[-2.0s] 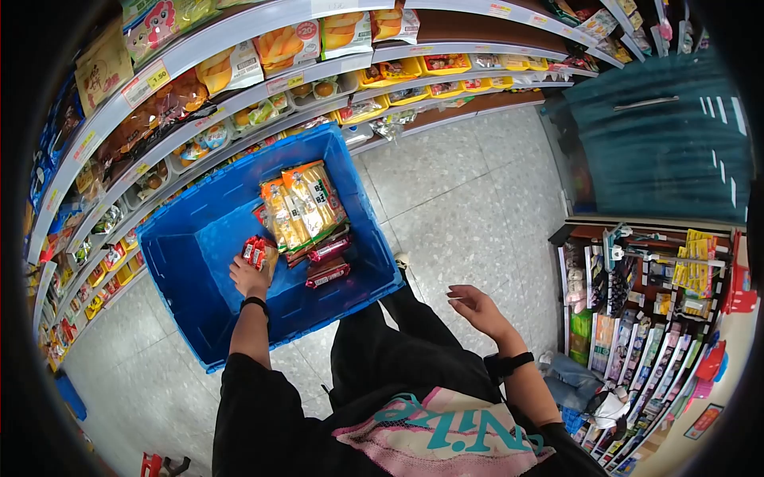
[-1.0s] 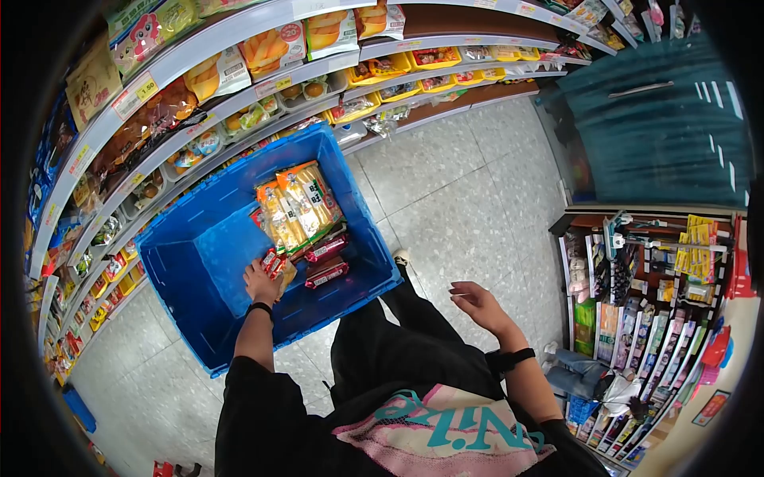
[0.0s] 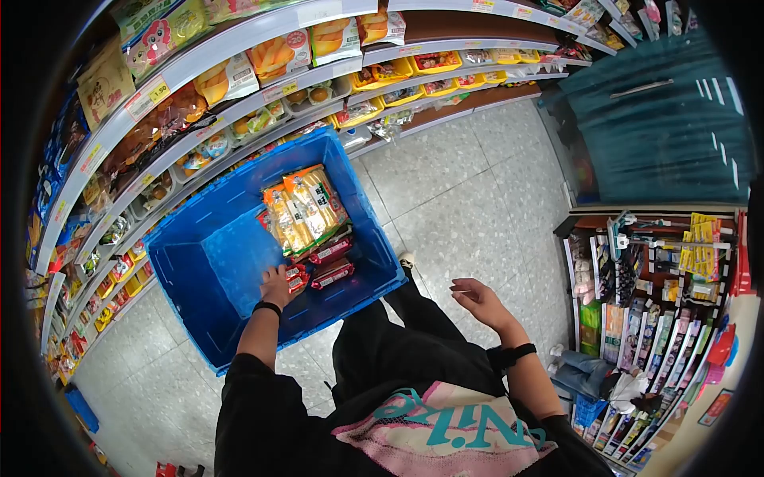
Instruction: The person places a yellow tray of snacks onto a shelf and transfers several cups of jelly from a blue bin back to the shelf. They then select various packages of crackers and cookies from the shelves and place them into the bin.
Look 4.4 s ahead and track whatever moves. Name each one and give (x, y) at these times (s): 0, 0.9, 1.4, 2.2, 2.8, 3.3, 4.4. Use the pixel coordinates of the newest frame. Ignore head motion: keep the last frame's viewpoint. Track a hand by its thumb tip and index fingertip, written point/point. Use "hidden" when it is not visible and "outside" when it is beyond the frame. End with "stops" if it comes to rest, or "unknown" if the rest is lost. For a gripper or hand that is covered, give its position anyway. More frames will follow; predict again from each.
green-edged cracker pack: hidden hidden hidden outside outside outside (569, 44)
left hand: (293, 295)/(282, 268) (305, 294)/(291, 264) (306, 295)/(282, 278) (370, 228)/(362, 213) (535, 155)/(531, 146) (574, 28)/(579, 15) (576, 60)/(586, 46)
right hand: (457, 296)/(455, 284) (457, 295)/(456, 283) (461, 289)/(460, 276) (550, 238)/(543, 222) (569, 224)/(563, 212) (576, 158)/(570, 151) (591, 58)/(576, 52)

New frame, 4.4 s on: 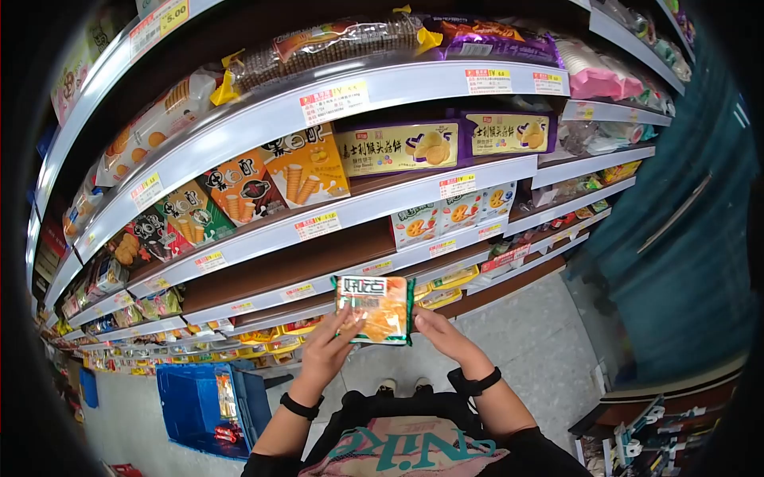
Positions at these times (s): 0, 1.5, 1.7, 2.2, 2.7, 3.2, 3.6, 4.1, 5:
green-edged cracker pack: (374, 309) (324, 426) (327, 447) outside (213, 416) (213, 426) (249, 431) (250, 432) hidden
left hand: (352, 345)/(361, 323) (301, 426)/(307, 417) (301, 446)/(308, 434) outside (203, 425)/(205, 419) (207, 430)/(207, 430) (237, 435)/(239, 432) (239, 429)/(239, 427) (324, 433)/(324, 425)
right hand: (413, 321)/(401, 313) (331, 446)/(340, 437) (332, 468)/(341, 458) outside outside outside outside outside outside

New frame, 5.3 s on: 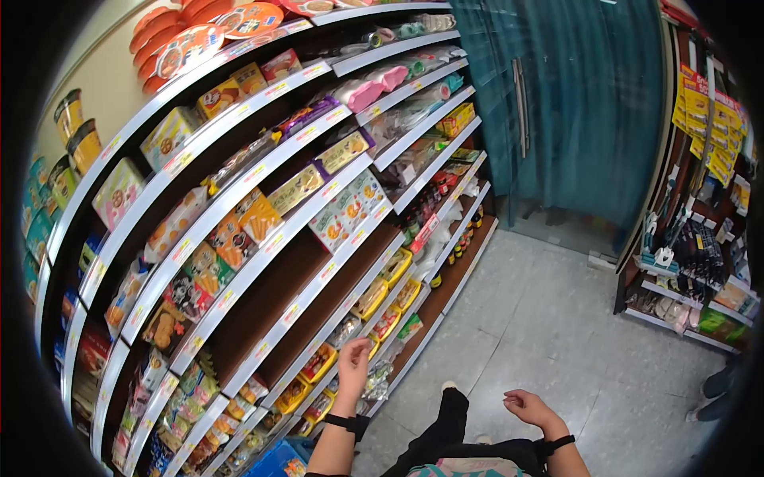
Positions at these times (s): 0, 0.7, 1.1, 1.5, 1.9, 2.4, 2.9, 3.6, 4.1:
white strawberry cookie pouch: (331, 228) (331, 228) (327, 232) (338, 246) (409, 249) (442, 243) (444, 248) (410, 246) (405, 257)
white strawberry cookie pouch: (350, 209) (350, 209) (350, 209) (350, 209) (350, 209) (350, 209) (343, 210) (392, 257) (391, 264)
left hand: (366, 351)/(367, 345) (335, 243)/(306, 233) (326, 238)/(311, 235) (335, 257)/(334, 258) (408, 263)/(397, 256) (355, 229)/(328, 227) (343, 220)/(328, 220) (406, 274)/(396, 271) (411, 271)/(403, 282)
right hand: (506, 404)/(507, 397) (473, 317)/(475, 314) (463, 299)/(465, 297) (445, 270)/(445, 268) (424, 266)/(420, 261) (456, 254)/(454, 249) (458, 259)/(457, 254) (430, 255)/(422, 254) (418, 261)/(424, 265)

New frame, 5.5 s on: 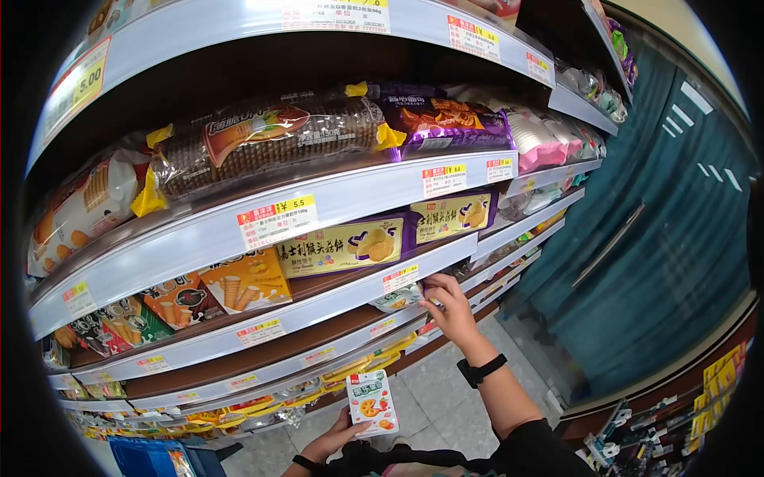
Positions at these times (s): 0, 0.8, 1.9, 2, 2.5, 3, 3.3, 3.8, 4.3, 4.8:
white strawberry cookie pouch: (371, 403) (395, 419) outside outside outside hidden hidden hidden hidden outside
white blueberry cookie pouch: (398, 297) (459, 409) outside outside outside hidden hidden hidden hidden hidden
left hand: (370, 423)/(356, 407) (389, 440)/(375, 417) outside outside unknown
right hand: (423, 305)/(427, 296) (475, 416)/(478, 416) outside outside outside unknown

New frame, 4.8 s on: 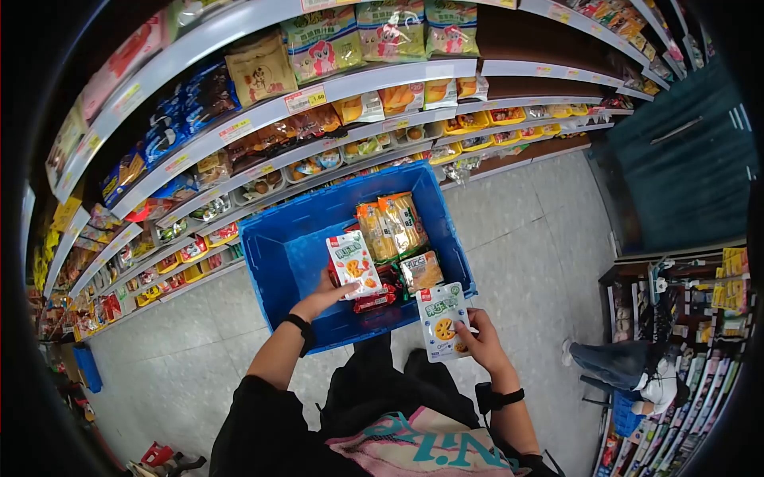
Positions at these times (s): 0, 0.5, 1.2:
white strawberry cookie pouch: (355, 264) (344, 259) (413, 238)
left hand: (360, 286)/(334, 269) (349, 274)/(327, 264) (411, 261)/(385, 225)
right hand: (458, 326)/(462, 322) (439, 327)/(448, 327) (450, 326)/(459, 327)

